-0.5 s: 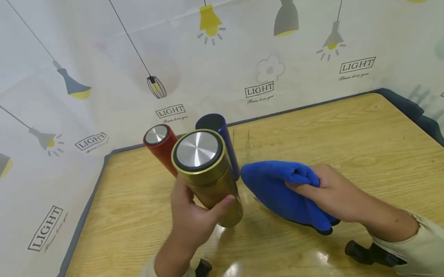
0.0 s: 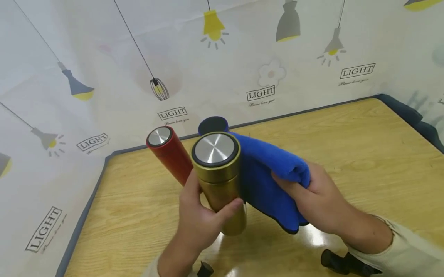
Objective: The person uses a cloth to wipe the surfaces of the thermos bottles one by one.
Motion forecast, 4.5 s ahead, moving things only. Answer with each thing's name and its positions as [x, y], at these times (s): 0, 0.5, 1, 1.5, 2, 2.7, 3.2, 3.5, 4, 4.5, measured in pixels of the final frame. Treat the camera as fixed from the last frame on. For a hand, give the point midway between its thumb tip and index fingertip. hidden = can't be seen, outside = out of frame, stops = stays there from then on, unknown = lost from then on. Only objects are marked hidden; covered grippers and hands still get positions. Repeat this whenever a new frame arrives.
gold thermos bottle: [221, 183] [236, 191] [235, 191] [231, 191] [230, 194] [231, 193] [218, 190] [224, 191] [219, 190] [223, 190]
blue cloth with black trim: [269, 178] [276, 185] [273, 188] [272, 192] [270, 195] [273, 197] [262, 205] [269, 201] stops
left hand: [233, 178] [244, 182] [242, 182] [241, 183] [239, 184] [238, 184] [226, 184] [232, 184] [227, 185] [231, 183]
right hand: [266, 165] [267, 171] [264, 183] [265, 187] [265, 188] [265, 190] [257, 198] [263, 193] stops

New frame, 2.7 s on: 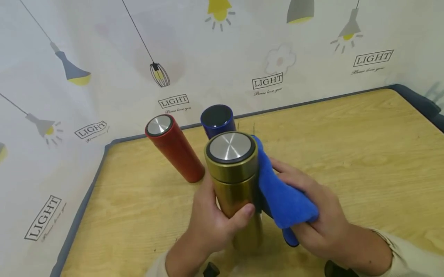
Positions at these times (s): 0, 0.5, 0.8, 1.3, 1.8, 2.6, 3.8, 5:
gold thermos bottle: [236, 189] [222, 186] [229, 187] [223, 185] [228, 186] [238, 191] [238, 194] [236, 190]
blue cloth with black trim: [282, 195] [270, 202] [277, 198] [272, 201] [274, 199] [283, 195] [285, 198] [287, 203]
left hand: [244, 179] [231, 179] [237, 179] [232, 180] [236, 178] [248, 179] [243, 182] [225, 180]
right hand: [274, 187] [265, 195] [271, 189] [267, 193] [267, 189] [277, 185] [277, 187] [280, 188]

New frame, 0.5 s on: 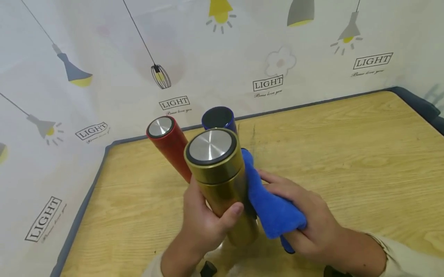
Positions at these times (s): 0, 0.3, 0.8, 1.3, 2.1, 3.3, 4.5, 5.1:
gold thermos bottle: [223, 187] [230, 188] [224, 186] [229, 187] [239, 192] [239, 196] [237, 191] [242, 189]
blue cloth with black trim: [271, 204] [278, 200] [273, 203] [274, 201] [284, 197] [286, 199] [288, 205] [290, 201]
left hand: [232, 180] [238, 181] [233, 181] [237, 179] [249, 181] [244, 184] [226, 181] [243, 179]
right hand: [266, 197] [272, 191] [268, 194] [268, 191] [278, 187] [278, 189] [281, 189] [283, 186]

